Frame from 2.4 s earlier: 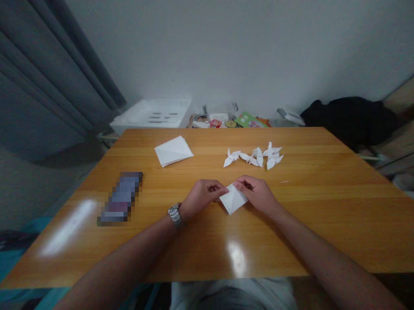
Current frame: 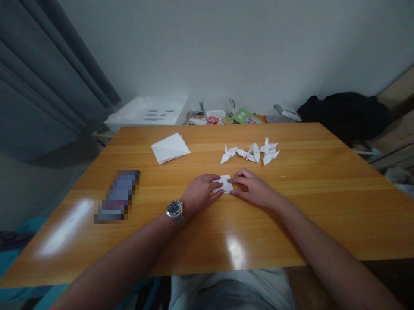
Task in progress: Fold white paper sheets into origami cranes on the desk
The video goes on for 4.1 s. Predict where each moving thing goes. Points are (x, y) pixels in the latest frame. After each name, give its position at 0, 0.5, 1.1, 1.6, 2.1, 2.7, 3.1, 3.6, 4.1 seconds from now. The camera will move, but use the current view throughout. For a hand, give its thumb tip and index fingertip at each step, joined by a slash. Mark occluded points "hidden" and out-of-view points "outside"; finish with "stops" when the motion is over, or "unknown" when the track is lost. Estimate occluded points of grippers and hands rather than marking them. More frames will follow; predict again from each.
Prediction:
left hand: (223, 191)/(223, 186) (224, 200)/(226, 193) (224, 206)/(231, 196) (226, 206)/(234, 193) (227, 206)/(233, 194) (226, 204)/(233, 193) (226, 204)/(233, 193) (226, 212)/(232, 201) (227, 208)/(234, 196)
right hand: (233, 192)/(227, 184) (234, 185)/(234, 187) (235, 182)/(234, 181) (234, 181)/(236, 182) stops

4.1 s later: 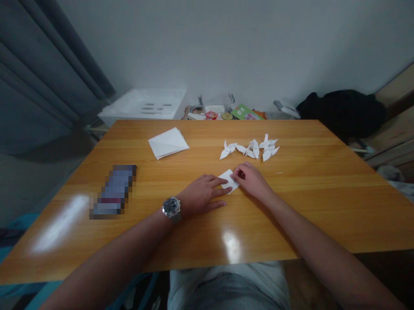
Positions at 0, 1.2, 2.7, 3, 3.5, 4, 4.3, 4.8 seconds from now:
small folded white paper square: (228, 182) (224, 175) (222, 175) (223, 175) (223, 175) stops
left hand: (226, 204)/(232, 191) (223, 199)/(229, 184) (221, 201)/(228, 187) (221, 201)/(229, 187) (221, 203)/(229, 189) (221, 202)/(232, 187) (217, 191)/(221, 180) (217, 184)/(217, 183)
right hand: (233, 174)/(236, 177) (235, 191)/(225, 181) (235, 177)/(227, 169) (237, 176)/(228, 169) (235, 177)/(228, 171) (233, 182)/(224, 177) (232, 184)/(224, 178) (230, 187)/(224, 179)

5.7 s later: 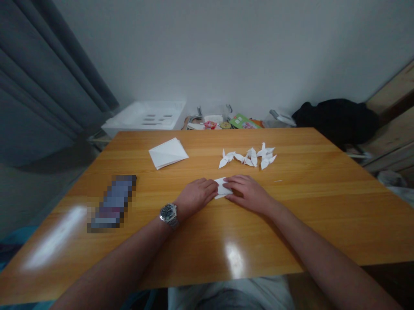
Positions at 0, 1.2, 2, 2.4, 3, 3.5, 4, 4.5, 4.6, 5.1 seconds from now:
left hand: (218, 194)/(217, 191) (217, 188)/(217, 187) (223, 200)/(226, 191) (224, 202)/(226, 192) (224, 205)/(226, 194) (225, 205)/(230, 193) (225, 204)/(228, 192) (224, 202)/(228, 193) stops
right hand: (227, 197)/(224, 188) (226, 191)/(225, 192) (232, 186)/(228, 186) (235, 188)/(227, 182) (235, 190)/(226, 182) (235, 190)/(226, 183) (237, 188)/(227, 181) stops

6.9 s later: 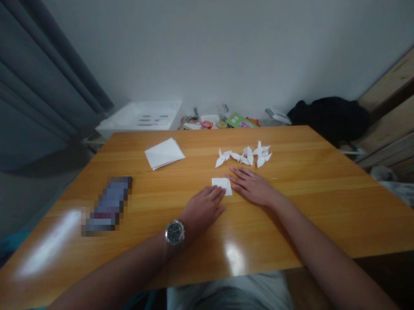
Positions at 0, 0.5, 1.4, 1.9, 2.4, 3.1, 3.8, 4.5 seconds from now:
left hand: (226, 207)/(226, 192) (223, 206)/(221, 187) (223, 208)/(222, 188) (223, 206)/(223, 188) (224, 207)/(223, 189) (223, 205)/(223, 189) (221, 203)/(223, 189) (221, 199)/(222, 190)
right hand: (234, 187)/(227, 175) (227, 196)/(219, 181) (229, 187)/(224, 174) (226, 194)/(218, 179) (226, 193)/(219, 177) (229, 186)/(223, 173) (229, 185)/(224, 171) (230, 186)/(224, 175)

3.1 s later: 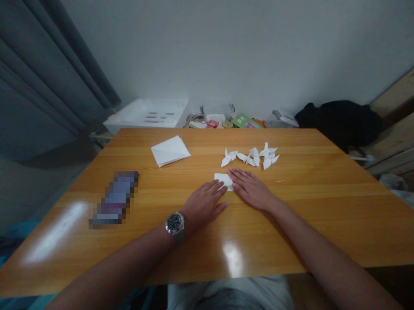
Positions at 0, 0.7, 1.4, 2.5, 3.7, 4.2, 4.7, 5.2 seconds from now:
small folded white paper square: (224, 182) (223, 182) (223, 183) (224, 182) (229, 187) stops
left hand: (227, 205)/(227, 188) (225, 203)/(227, 188) (224, 199)/(226, 190) (219, 195)/(223, 186) (224, 206)/(233, 197) (224, 209)/(231, 200) stops
right hand: (233, 186)/(228, 173) (233, 185)/(229, 171) (234, 186)/(228, 174) (234, 191)/(226, 186) (235, 182)/(231, 182) stops

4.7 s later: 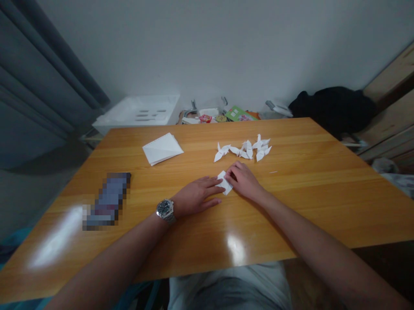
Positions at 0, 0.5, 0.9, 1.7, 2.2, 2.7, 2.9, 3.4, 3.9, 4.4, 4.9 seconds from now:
left hand: (219, 202)/(226, 192) (220, 204)/(228, 193) (219, 201)/(221, 193) (216, 191)/(219, 187) (216, 190)/(218, 187) (217, 187)/(217, 183) (214, 181)/(214, 181) (214, 183)/(214, 177) (218, 192)/(220, 185) (218, 190)/(219, 185) (222, 201)/(226, 191)
right hand: (226, 175)/(228, 177) (226, 175)/(228, 177) (230, 180)/(227, 181) (229, 186)/(225, 188) (226, 187)/(224, 185) (226, 179)/(228, 183) (225, 181)/(225, 174) (227, 175)/(225, 174) (226, 189)/(222, 182) (230, 184)/(227, 185) (230, 176)/(228, 178)

